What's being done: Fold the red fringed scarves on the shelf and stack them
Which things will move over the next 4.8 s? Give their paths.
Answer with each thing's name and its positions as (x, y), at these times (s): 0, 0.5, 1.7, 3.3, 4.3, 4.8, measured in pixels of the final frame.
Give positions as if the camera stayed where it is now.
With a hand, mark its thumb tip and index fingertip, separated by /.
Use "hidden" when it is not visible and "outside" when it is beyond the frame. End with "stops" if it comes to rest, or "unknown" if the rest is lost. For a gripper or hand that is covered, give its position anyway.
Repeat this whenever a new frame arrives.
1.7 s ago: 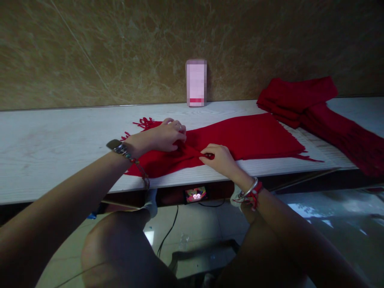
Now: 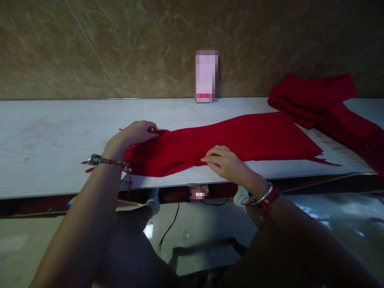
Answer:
left hand: (157, 134)/(156, 133) (155, 134)/(157, 127) (171, 149)/(175, 146) unknown
right hand: (206, 161)/(200, 163) (207, 160)/(199, 163) (206, 154)/(201, 157) (210, 158)/(202, 160) (212, 158)/(208, 161) (209, 158)/(206, 161)

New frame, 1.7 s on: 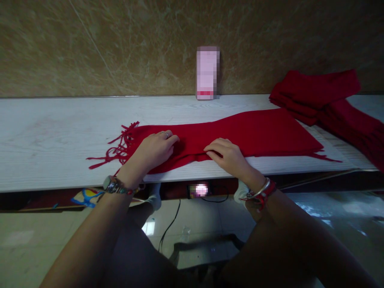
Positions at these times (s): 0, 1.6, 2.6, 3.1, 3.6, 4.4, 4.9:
right hand: (206, 150)/(202, 153) (211, 155)/(202, 156) (213, 154)/(209, 157) (209, 154)/(206, 157) (196, 161)/(194, 159) (196, 161)/(192, 164) (194, 163)/(192, 166)

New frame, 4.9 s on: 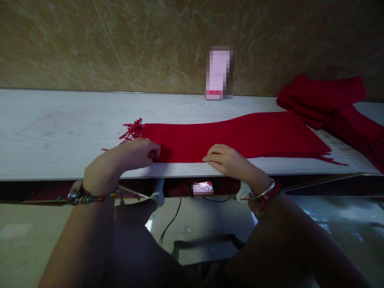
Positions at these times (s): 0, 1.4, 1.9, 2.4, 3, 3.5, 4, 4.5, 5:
red fringed scarf: (227, 138) (234, 137) (230, 140) (234, 134) stops
left hand: (149, 158)/(155, 162) (174, 151)/(176, 143) (172, 153)/(176, 145) (169, 156)/(172, 149) (170, 156)/(172, 151) (171, 145)/(168, 137) (172, 144)/(164, 134) (162, 143)/(173, 132) (165, 142)/(180, 134)
right hand: (206, 161)/(202, 163) (184, 128)/(181, 127) (184, 130)/(187, 136) (187, 131)/(184, 133) (183, 115)/(182, 118) (188, 121)/(186, 123) (190, 120)/(185, 116) (197, 125)/(194, 123) (198, 123)/(197, 120)

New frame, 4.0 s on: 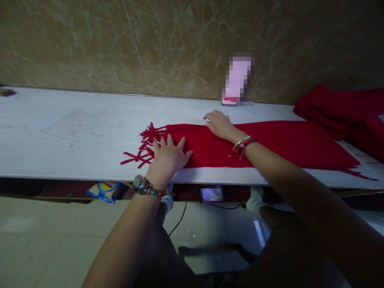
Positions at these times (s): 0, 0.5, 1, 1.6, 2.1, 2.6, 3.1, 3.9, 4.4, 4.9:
left hand: (191, 149)/(182, 138) (180, 147)/(189, 136) (183, 146)/(196, 138) (195, 142)/(186, 132) (201, 138)/(194, 127) (190, 131)/(186, 123) (182, 130)/(183, 127) (180, 126)/(179, 125) (180, 120)/(180, 121) (182, 126)/(182, 118)
right hand: (207, 125)/(202, 121) (214, 131)/(211, 128) (214, 128)/(214, 125) (209, 142)/(203, 131) (209, 142)/(209, 130) (218, 137)/(217, 127) (217, 138)/(214, 129) stops

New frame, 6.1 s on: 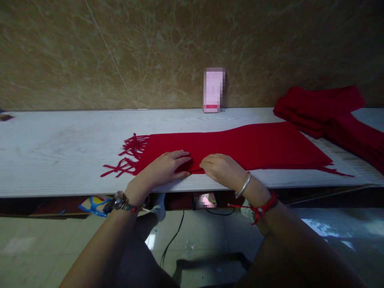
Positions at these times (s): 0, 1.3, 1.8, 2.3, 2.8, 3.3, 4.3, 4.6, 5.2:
left hand: (189, 172)/(192, 159) (197, 169)/(196, 152) (199, 171)/(197, 153) unknown
right hand: (203, 168)/(200, 170) (209, 170)/(201, 166) (213, 171)/(206, 172) (207, 172)/(204, 172) (211, 169)/(206, 171) (213, 174)/(208, 179) (230, 174)/(222, 176) (222, 162)/(214, 153) (238, 163)/(228, 161)

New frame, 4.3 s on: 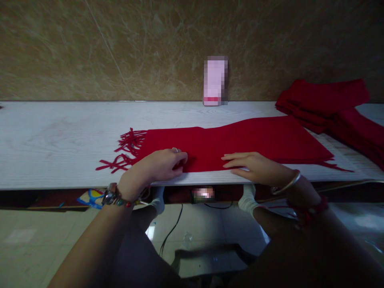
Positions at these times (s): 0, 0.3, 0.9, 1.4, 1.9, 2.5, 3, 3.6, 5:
left hand: (180, 166)/(183, 165) (199, 151)/(201, 144) (201, 147)/(194, 135) (217, 162)/(215, 146) (200, 144)/(193, 134) (171, 143)/(163, 134) (171, 150)/(167, 138) (179, 150)/(177, 138) (203, 118)/(202, 117)
right hand: (230, 169)/(221, 170) (222, 156)/(213, 147) (238, 158)/(228, 155) (235, 165)/(229, 166) (210, 144)/(209, 128) (217, 140)/(222, 129) (200, 160)/(198, 144) (209, 166)/(201, 165) (211, 149)/(207, 156)

